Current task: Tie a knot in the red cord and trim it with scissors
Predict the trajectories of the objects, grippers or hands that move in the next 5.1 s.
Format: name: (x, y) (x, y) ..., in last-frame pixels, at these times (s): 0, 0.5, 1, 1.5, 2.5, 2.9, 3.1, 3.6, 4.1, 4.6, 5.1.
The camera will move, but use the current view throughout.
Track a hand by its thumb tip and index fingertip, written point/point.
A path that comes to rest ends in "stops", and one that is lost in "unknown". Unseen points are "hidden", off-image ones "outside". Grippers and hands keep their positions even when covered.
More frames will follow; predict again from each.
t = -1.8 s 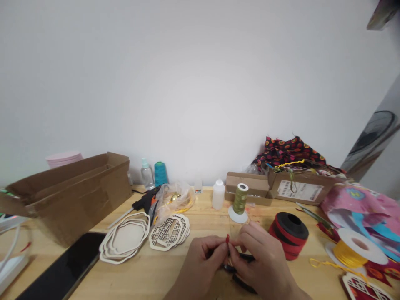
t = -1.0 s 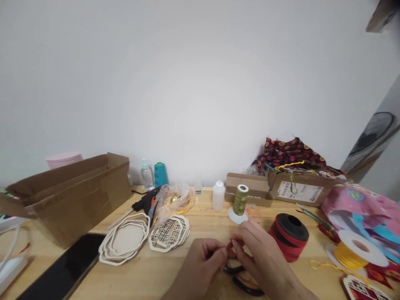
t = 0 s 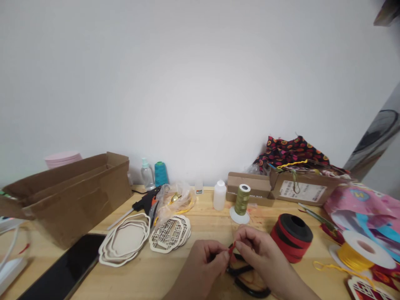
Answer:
red cord with green tassel: (231, 248) (230, 249) (232, 250) (231, 247) (231, 246) (229, 245) (231, 246) (231, 247) (231, 246) (246, 250) (235, 246)
left hand: (231, 250)/(228, 270) (228, 250)/(224, 270) (232, 251)/(236, 267) (231, 250)/(238, 266) (229, 251)/(232, 246) (229, 249)/(234, 251) (231, 249)/(237, 255) (230, 249)/(232, 267) (229, 248)/(232, 257) (226, 250)/(227, 226) (237, 252)/(236, 281)
right hand: (233, 242)/(238, 250) (231, 242)/(232, 248) (233, 242)/(235, 251) (237, 241)/(237, 249) (233, 239)/(235, 247) (234, 240)/(232, 240) (233, 240)/(236, 251) (237, 241)/(242, 255) (232, 240)/(235, 250) (244, 238)/(245, 249) (241, 236)/(239, 241)

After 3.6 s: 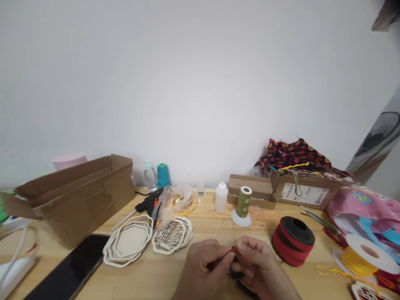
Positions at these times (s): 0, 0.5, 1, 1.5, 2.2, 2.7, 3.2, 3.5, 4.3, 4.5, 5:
red cord with green tassel: (233, 249) (233, 248) (248, 252) (237, 248) (234, 249) (215, 229) (198, 218) (205, 227) (208, 227) (210, 227) (211, 228)
black scissors: (238, 275) (238, 275) (238, 275) (238, 275) (238, 275) (229, 268) (241, 239) (232, 246) (233, 241) stops
left hand: (232, 251)/(234, 270) (231, 250)/(234, 259) (228, 251)/(229, 228) (238, 254)/(237, 282) (238, 254)/(241, 281) (216, 228)/(220, 234) (199, 217)/(203, 223) (212, 226)/(215, 240) (209, 225)/(217, 231) (211, 227)/(220, 237) (215, 230)/(224, 239)
right hand: (239, 243)/(243, 257) (234, 242)/(237, 252) (246, 240)/(247, 251) (243, 237)/(240, 243) (233, 242)/(234, 255) (254, 278)/(236, 264) (245, 260)/(233, 232) (228, 262)/(220, 237) (233, 256)/(231, 232) (231, 255)/(231, 228) (230, 253)/(231, 228)

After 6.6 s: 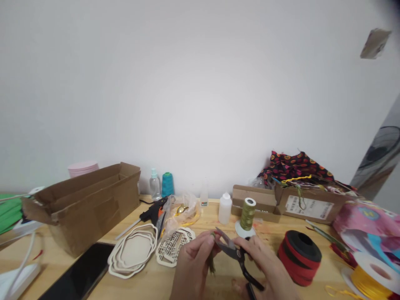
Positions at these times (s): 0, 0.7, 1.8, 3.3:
red cord with green tassel: (214, 240) (217, 242) (219, 239) (240, 265)
black scissors: (241, 255) (241, 252) (244, 253) (258, 257)
left hand: (216, 235)/(225, 239) (219, 240)/(232, 237) (220, 243)/(227, 239) (237, 256)/(246, 269)
right hand: (243, 278)/(234, 243) (237, 267)/(238, 238) (244, 276)/(238, 242) (244, 261)/(240, 239)

